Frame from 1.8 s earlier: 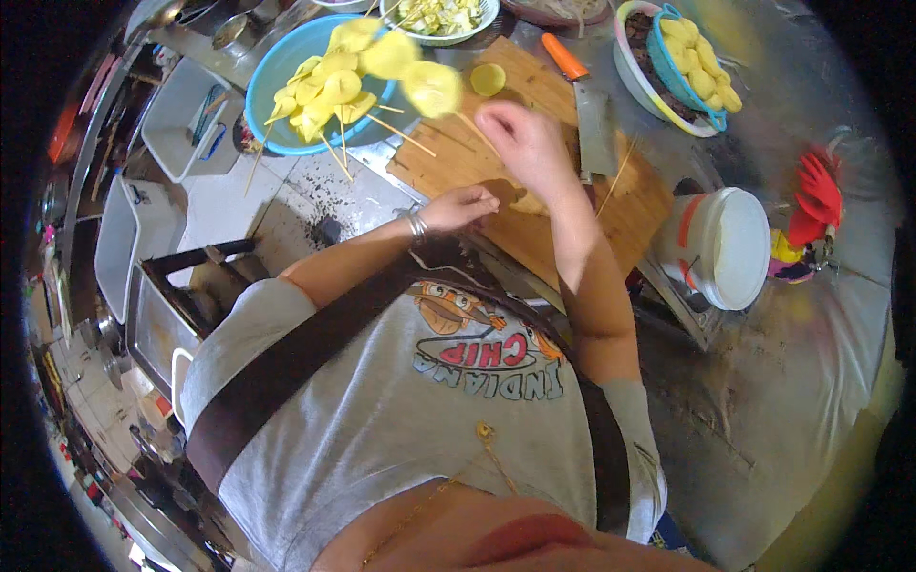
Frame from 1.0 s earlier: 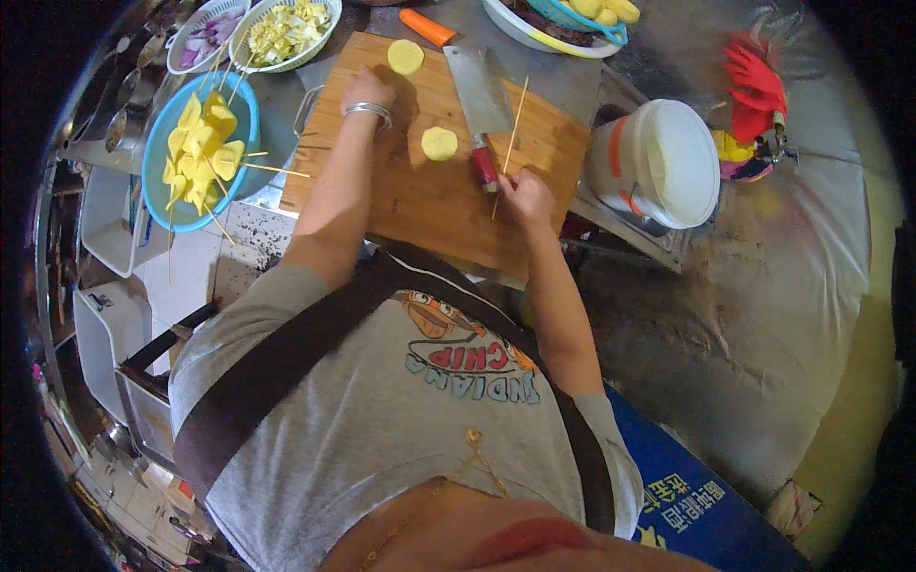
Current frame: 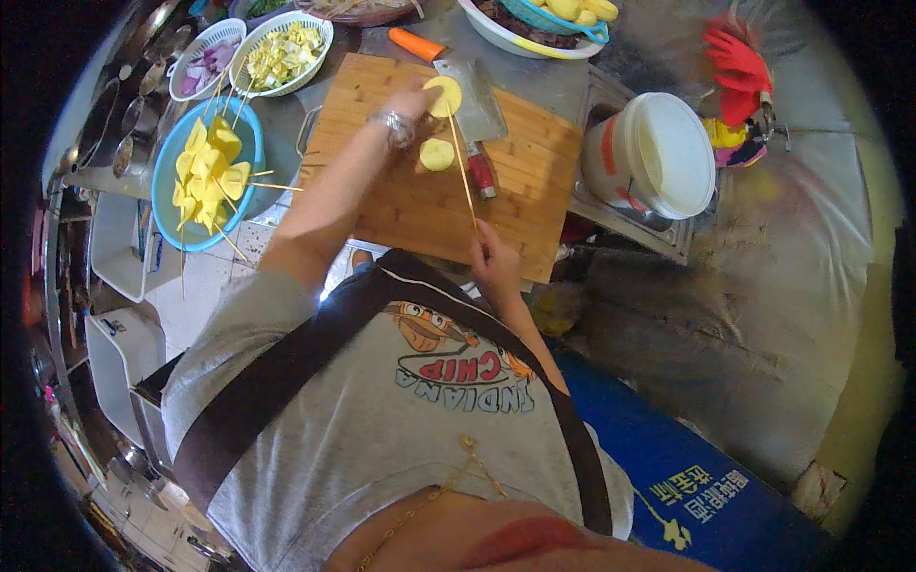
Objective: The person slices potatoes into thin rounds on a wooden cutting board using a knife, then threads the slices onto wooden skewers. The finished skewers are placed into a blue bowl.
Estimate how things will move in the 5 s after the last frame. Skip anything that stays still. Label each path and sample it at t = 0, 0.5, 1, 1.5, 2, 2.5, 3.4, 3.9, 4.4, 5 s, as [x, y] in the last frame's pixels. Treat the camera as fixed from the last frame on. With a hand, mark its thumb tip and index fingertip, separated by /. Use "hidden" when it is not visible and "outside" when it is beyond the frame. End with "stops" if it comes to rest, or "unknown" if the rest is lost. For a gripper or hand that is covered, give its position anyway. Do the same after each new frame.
wooden skewer: [464, 169] [456, 183] [470, 183] [485, 191] [445, 195] [439, 194] [421, 168] [470, 166] stops
round potato slice: [444, 96] [436, 113] [467, 177] [486, 225] [451, 227] [446, 232] [427, 203] [437, 181] stops
round potato slice: [437, 154] [437, 154] [437, 154] [433, 170] [419, 125] [427, 124] [396, 147] stops
left hand: [441, 89]/[442, 92] [434, 110]/[433, 106] [462, 163]/[464, 153] [437, 154]/[438, 148] [418, 119]/[418, 127] [414, 124]/[419, 128] [379, 157]/[376, 150] [182, 253]/[202, 266] [238, 225]/[243, 235] [260, 189]/[268, 206]
right hand: [476, 242]/[479, 222] [469, 251]/[473, 228] [473, 236]/[467, 226] [487, 256]/[487, 245] [460, 260]/[460, 246] [450, 266]/[454, 252] [450, 230]/[447, 234] [239, 109]/[238, 97] [225, 152]/[247, 145] [221, 206]/[227, 186]

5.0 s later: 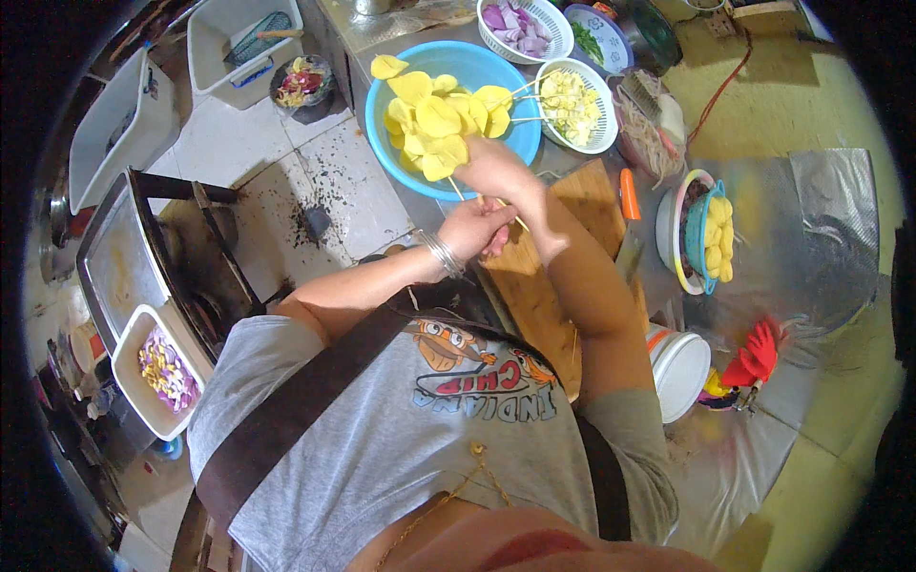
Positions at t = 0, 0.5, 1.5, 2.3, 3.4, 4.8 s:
bunch of potato skewers: [437, 122] [449, 131] [470, 125] [465, 125] [603, 116] [470, 125]
left hand: [511, 209]/[503, 226] [523, 271]/[498, 259] [471, 55]/[454, 57] [530, 61]/[527, 58] [427, 135]/[425, 121] [534, 239]/[532, 225]
right hand: [455, 167]/[465, 154] [495, 199]/[512, 170] [560, 97]/[539, 72] [561, 106]/[562, 102] [626, 201]/[626, 178] [597, 316]/[621, 302]

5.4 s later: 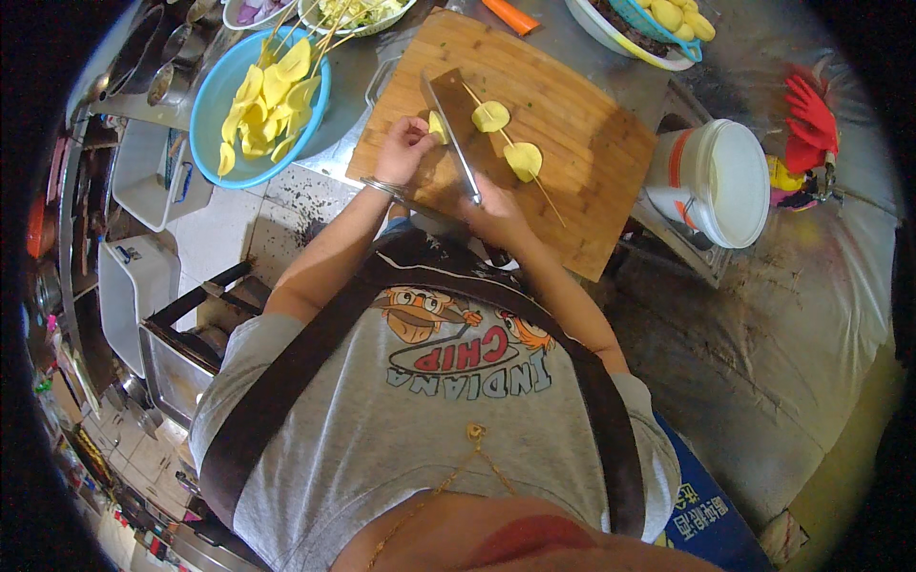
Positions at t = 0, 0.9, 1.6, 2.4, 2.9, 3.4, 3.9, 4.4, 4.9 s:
wooden skewer: [512, 147] [512, 147] [512, 147] [512, 147] [505, 139] [462, 151] [465, 150] [476, 145] [471, 124]
round potato slice: [524, 160] [524, 160] [524, 160] [524, 160] [521, 160] [480, 182] [476, 179] [496, 175] [478, 158]
round potato slice: [491, 116] [491, 116] [491, 116] [489, 116] [488, 116] [447, 122] [450, 116] [457, 111] [458, 88]
cleaver with red handle: [452, 140] [465, 168] [436, 121] [529, 147] [579, 134] stops
round potato slice: hidden hidden hidden hidden [430, 91] [416, 74] [432, 75] [431, 76] [447, 58]
left hand: [438, 137]/[426, 129] [440, 136]/[429, 134] [431, 138]/[424, 135] [509, 120]/[519, 106] [429, 85]/[432, 86] [412, 70]/[419, 70] [419, 73]/[419, 70] [426, 79]/[427, 76] [476, 122]/[502, 115]
right hand: [464, 202]/[465, 175] [494, 225]/[488, 210] [462, 175]/[458, 166] [575, 188]/[553, 169] [556, 180]/[561, 172] [489, 220]/[494, 211] [488, 218]/[493, 209] [503, 206]/[505, 207] [486, 191]/[482, 200]

